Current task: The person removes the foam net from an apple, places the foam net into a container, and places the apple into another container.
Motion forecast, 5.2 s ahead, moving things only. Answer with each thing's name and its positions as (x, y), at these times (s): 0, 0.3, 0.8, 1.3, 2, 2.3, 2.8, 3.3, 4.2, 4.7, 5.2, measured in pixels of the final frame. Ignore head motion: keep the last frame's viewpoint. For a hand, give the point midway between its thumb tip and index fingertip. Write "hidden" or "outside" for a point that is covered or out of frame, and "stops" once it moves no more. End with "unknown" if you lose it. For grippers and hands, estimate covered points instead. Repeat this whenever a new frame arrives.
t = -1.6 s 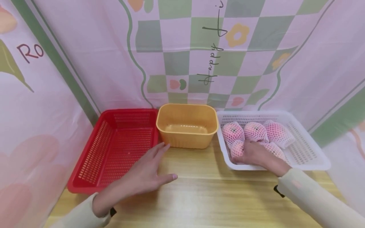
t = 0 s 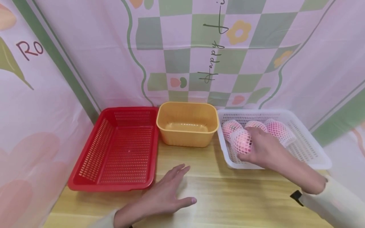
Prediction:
small red apple: (242, 141) (237, 152) (231, 173) (224, 191) (217, 197) (216, 197) (214, 198) (212, 199) (210, 200) (207, 199) (204, 199)
white foam net: (241, 141) (235, 153) (228, 173) (222, 191) (215, 197) (214, 197) (212, 198) (211, 200) (210, 201) (209, 202) (208, 203)
left hand: (200, 181) (201, 181) (201, 180) (202, 180) (207, 188) (209, 192) (210, 190) (211, 191) (213, 197) stops
right hand: (249, 143) (243, 153) (234, 172) (228, 190) (222, 197) (221, 196) (218, 198) (216, 200) (215, 196) (212, 196) (210, 196)

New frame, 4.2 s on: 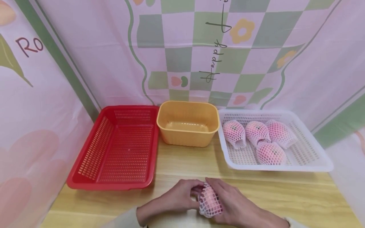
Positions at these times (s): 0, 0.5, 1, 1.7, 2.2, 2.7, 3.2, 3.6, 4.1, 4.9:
small red apple: (210, 200) (206, 200) (204, 199) (202, 194) (200, 191) (197, 189) (195, 189) (193, 189) (189, 186) (173, 165)
white foam net: (210, 201) (208, 203) (207, 204) (206, 198) (205, 195) (210, 193) (213, 192) (215, 192) (223, 168) (210, 124)
left hand: (213, 197) (215, 199) (213, 199) (212, 195) (211, 193) (207, 189) (207, 189) (207, 191) (202, 186) (185, 164)
right hand: (215, 197) (211, 197) (210, 196) (214, 195) (219, 197) (228, 193) (229, 189) (231, 186) (239, 164) (227, 119)

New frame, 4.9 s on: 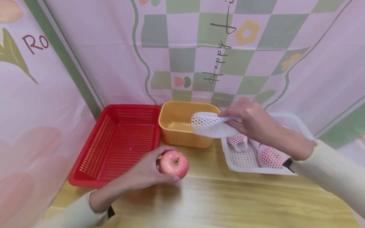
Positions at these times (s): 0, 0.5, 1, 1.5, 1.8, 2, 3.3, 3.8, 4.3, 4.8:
small red apple: (174, 165) (160, 144) (148, 127) (139, 118) (136, 117) (133, 116) hidden hidden hidden (127, 125)
white foam net: (213, 125) (201, 118) (194, 123) (194, 124) (191, 126) (189, 128) (198, 128) stops
left hand: (186, 164) (172, 142) (158, 122) (149, 112) (147, 112) (145, 111) unknown
right hand: (229, 120) (214, 112) (205, 117) (204, 119) (203, 123) (203, 127) (211, 123) (225, 119) (243, 121) (262, 125)

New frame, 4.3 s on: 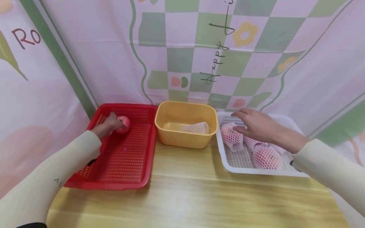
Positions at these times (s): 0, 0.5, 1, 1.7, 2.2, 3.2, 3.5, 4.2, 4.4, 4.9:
red apple with green stem: (267, 158) (267, 158) (267, 158) (267, 158) (263, 157) (259, 154) (259, 154) (268, 147) (270, 145) (264, 146)
white foam net: (266, 158) (266, 158) (266, 158) (266, 158) (262, 156) (257, 154) (257, 154) (267, 147) (267, 145) (260, 144)
right hand: (240, 122) (258, 126) (271, 135) (280, 155) (277, 165) (269, 162) (270, 163) (280, 157) (283, 150) (276, 149)

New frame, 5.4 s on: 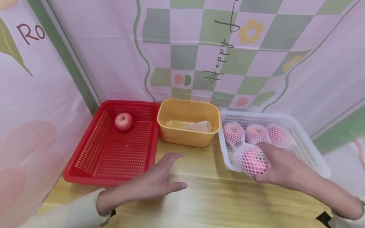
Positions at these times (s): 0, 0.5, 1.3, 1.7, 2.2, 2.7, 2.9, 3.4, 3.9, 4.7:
red apple with green stem: (255, 161) (245, 177) (231, 194) (224, 194) (220, 196) (217, 197) (216, 197) (215, 197) (211, 196) (207, 194)
white foam net: (252, 159) (241, 176) (228, 193) (221, 194) (217, 195) (215, 196) stops
left hand: (192, 168) (196, 176) (199, 181) (202, 185) (206, 190) (211, 192) (213, 192) (216, 195) stops
right hand: (262, 164) (252, 179) (239, 194) (233, 195) (229, 195) (225, 198) (224, 198) (222, 197) (217, 193) (218, 192)

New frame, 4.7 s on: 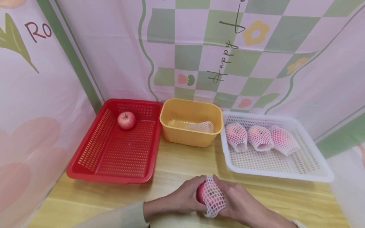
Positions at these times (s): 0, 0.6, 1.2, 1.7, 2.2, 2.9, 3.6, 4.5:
red apple with green stem: (208, 194) (205, 193) (202, 192) (200, 192) (198, 191) (195, 192) (183, 172) (154, 130)
white foam net: (214, 197) (215, 194) (218, 191) (222, 188) (226, 168) (218, 132) (206, 111) (198, 113)
left hand: (218, 196) (215, 193) (215, 192) (212, 193) (210, 191) (208, 192) (197, 172) (165, 128)
right hand: (219, 193) (221, 192) (232, 190) (238, 186) (244, 170) (236, 132) (221, 109) (211, 108)

